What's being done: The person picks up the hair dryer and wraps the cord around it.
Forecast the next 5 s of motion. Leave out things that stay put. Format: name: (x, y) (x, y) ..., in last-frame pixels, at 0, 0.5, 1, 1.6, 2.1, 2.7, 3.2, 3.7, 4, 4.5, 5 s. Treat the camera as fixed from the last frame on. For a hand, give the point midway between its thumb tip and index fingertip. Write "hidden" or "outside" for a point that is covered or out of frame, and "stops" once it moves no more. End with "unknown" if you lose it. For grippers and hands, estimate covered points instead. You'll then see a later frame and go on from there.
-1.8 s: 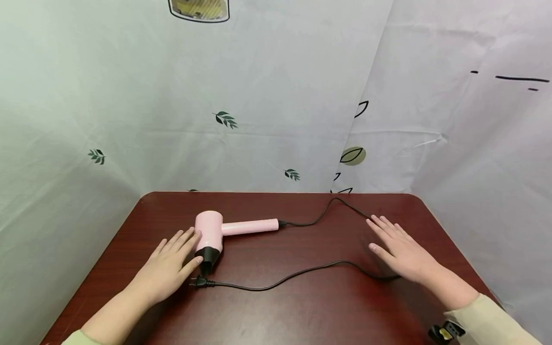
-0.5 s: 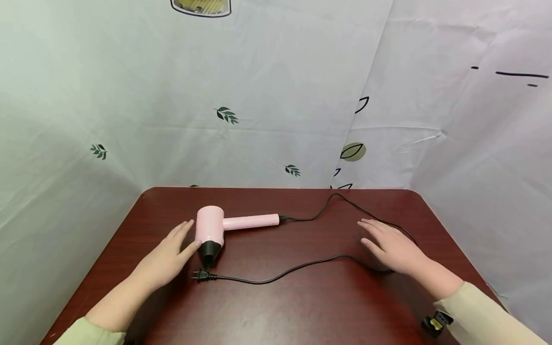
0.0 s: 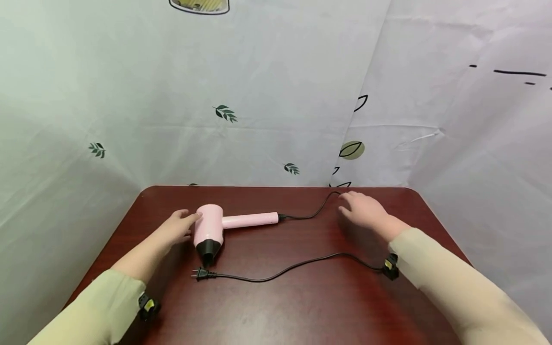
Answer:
pink hair dryer with black cord: (221, 222) (221, 222) (221, 222) (216, 220) (209, 219) (209, 218) (220, 223) (232, 230) (238, 231) (245, 237) (249, 241)
left hand: (185, 214) (196, 216) (200, 220) (195, 219) (184, 215) (181, 213) (197, 213) (212, 217) (217, 218) (229, 223) (234, 228)
right hand: (339, 205) (330, 192) (333, 191) (332, 186) (339, 178) (328, 168) (296, 183) (272, 210) (269, 219) (269, 228) (269, 229)

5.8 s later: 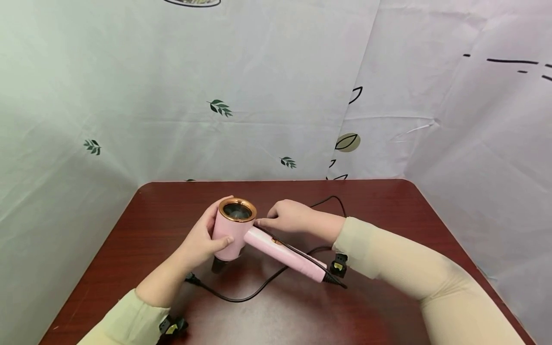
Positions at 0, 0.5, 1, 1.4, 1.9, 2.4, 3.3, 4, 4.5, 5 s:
pink hair dryer with black cord: (245, 233) (244, 221) (244, 212) (243, 208) (246, 209) (248, 212) (246, 223) (246, 227) stops
left hand: (228, 219) (223, 210) (222, 205) (221, 204) (223, 205) (224, 208) (224, 214) (227, 218) stops
right hand: (262, 230) (261, 233) (252, 219) (246, 230) (248, 231) (248, 227) (263, 216) (262, 214) (262, 207) (262, 200)

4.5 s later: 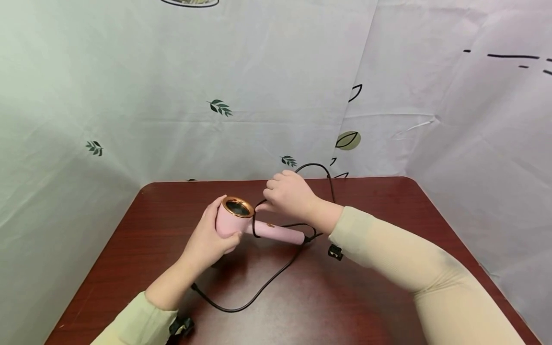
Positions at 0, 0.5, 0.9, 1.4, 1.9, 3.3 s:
right hand: (262, 206) (262, 199) (264, 191) (268, 183) (264, 176) unknown

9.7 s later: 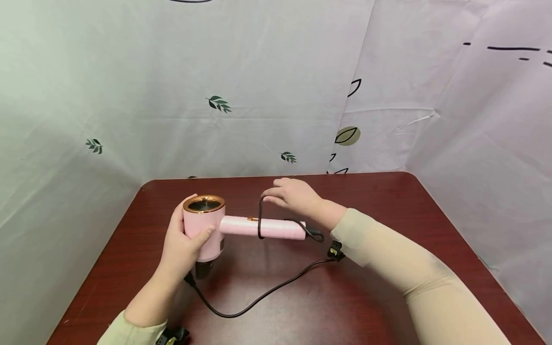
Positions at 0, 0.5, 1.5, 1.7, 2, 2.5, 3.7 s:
pink hair dryer with black cord: (220, 225) (219, 210) (222, 202) (224, 203) (229, 207) (236, 213) (235, 217)
left hand: (199, 212) (195, 203) (198, 197) (201, 197) (206, 199) (216, 202) (215, 205)

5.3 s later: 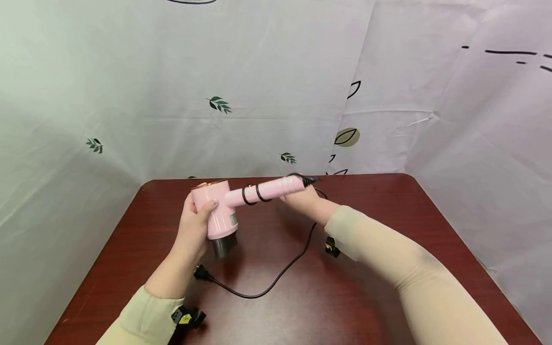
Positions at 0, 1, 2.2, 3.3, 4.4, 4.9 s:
pink hair dryer with black cord: (226, 199) (214, 184) (236, 208) (238, 217) (240, 227) (236, 222)
left hand: (206, 194) (191, 183) (213, 200) (215, 207) (218, 216) (213, 210)
right hand: (273, 189) (253, 223) (254, 181) (265, 175) (268, 172) (260, 178)

